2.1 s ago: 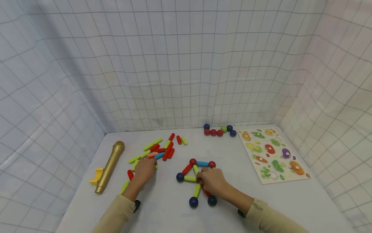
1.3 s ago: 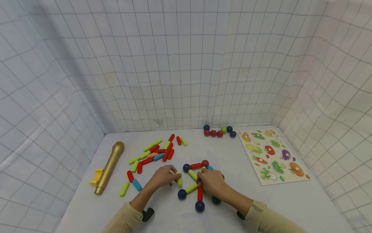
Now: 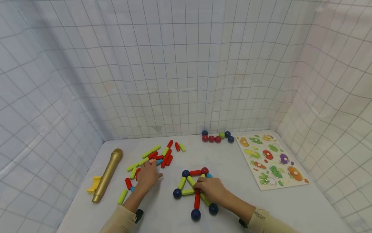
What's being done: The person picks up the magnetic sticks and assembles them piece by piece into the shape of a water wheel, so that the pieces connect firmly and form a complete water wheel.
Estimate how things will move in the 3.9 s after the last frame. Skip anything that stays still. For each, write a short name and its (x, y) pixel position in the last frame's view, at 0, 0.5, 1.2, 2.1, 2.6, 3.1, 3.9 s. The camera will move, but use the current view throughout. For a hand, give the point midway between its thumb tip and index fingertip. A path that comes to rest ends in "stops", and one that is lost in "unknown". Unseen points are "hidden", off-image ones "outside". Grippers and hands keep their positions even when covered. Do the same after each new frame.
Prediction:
red magnetic stick: (138, 172) hidden hidden (177, 191) (177, 189) (183, 201) (188, 175)
left hand: (156, 172) (140, 177) (134, 169) (175, 187) (174, 186) (179, 197) (165, 177)

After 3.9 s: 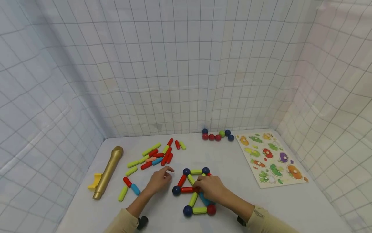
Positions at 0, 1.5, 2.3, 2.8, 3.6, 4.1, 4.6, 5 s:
magnetic stick-and-ball wheel: (196, 190) (196, 190) (197, 190) (197, 189) (197, 188) (197, 188) (191, 185) (191, 185)
red magnetic stick: (146, 165) (173, 178) (180, 183) (181, 182) (175, 188) stops
peach magnetic stick: (151, 159) (151, 159) (151, 159) (151, 159) (151, 158) (151, 158) (182, 169) (190, 177)
left hand: (165, 174) (168, 175) (175, 177) (177, 178) (148, 159) (143, 159) (178, 170) (188, 178)
right hand: (191, 189) (191, 189) (191, 189) (191, 189) (203, 195) (205, 200) (202, 192) (202, 193)

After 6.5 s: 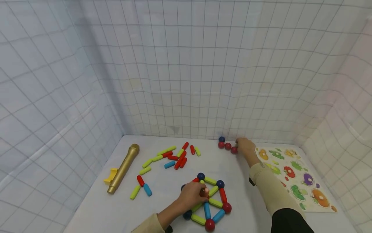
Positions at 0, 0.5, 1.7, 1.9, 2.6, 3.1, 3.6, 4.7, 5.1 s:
green magnetic ball: (227, 153) (219, 158) (207, 188) stops
blue magnetic stick: (148, 190) (148, 190) (148, 190) (143, 194) (154, 182) (194, 185) (202, 190) stops
short red magnetic stick: (141, 181) (141, 181) (141, 181) (141, 181) (141, 181) (141, 181) (141, 181) (169, 179) (180, 178)
right hand: (232, 145) (213, 158) (199, 188) stops

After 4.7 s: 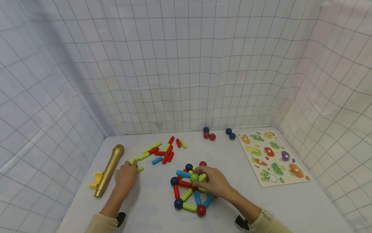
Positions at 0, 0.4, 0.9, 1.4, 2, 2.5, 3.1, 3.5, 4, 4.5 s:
red magnetic ball: (203, 164) (203, 164) (203, 164) (188, 165) (176, 166) (174, 172) (188, 154) stops
short red magnetic stick: (158, 174) (168, 172) (174, 175) (175, 177) (174, 178) (173, 179) (174, 180) (174, 178) (187, 162) (188, 161)
right hand: (187, 178) (188, 178) (189, 174) (194, 163) (168, 166) (165, 173) (184, 179) (188, 182) (190, 175) (191, 174)

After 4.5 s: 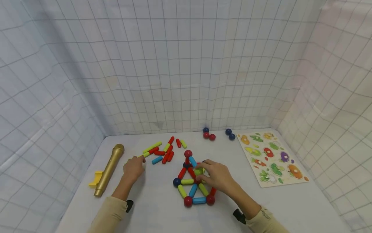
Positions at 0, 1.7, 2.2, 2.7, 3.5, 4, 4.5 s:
lime green magnetic stick: hidden hidden hidden (131, 179) (178, 175) stops
left hand: (141, 166) (124, 192) (118, 187) (129, 175) (174, 179) stops
right hand: (191, 174) (191, 173) (192, 173) (192, 172) (191, 172) (204, 145) (224, 138)

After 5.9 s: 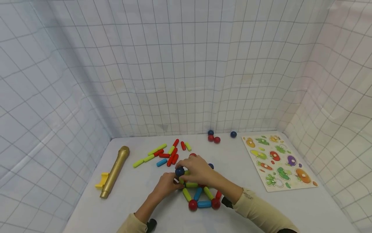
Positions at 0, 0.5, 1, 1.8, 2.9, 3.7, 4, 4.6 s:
lime green magnetic stick: (181, 181) (181, 181) (180, 177) (187, 167) stops
dark blue magnetic ball: (180, 172) (186, 159) stops
blue magnetic stick: (162, 162) (162, 162) (162, 162) hidden (189, 173) stops
left hand: (178, 182) (177, 184) (175, 180) (162, 159) (182, 174) (165, 159) (162, 166) (164, 165)
right hand: (172, 173) (183, 172) (193, 177) stops

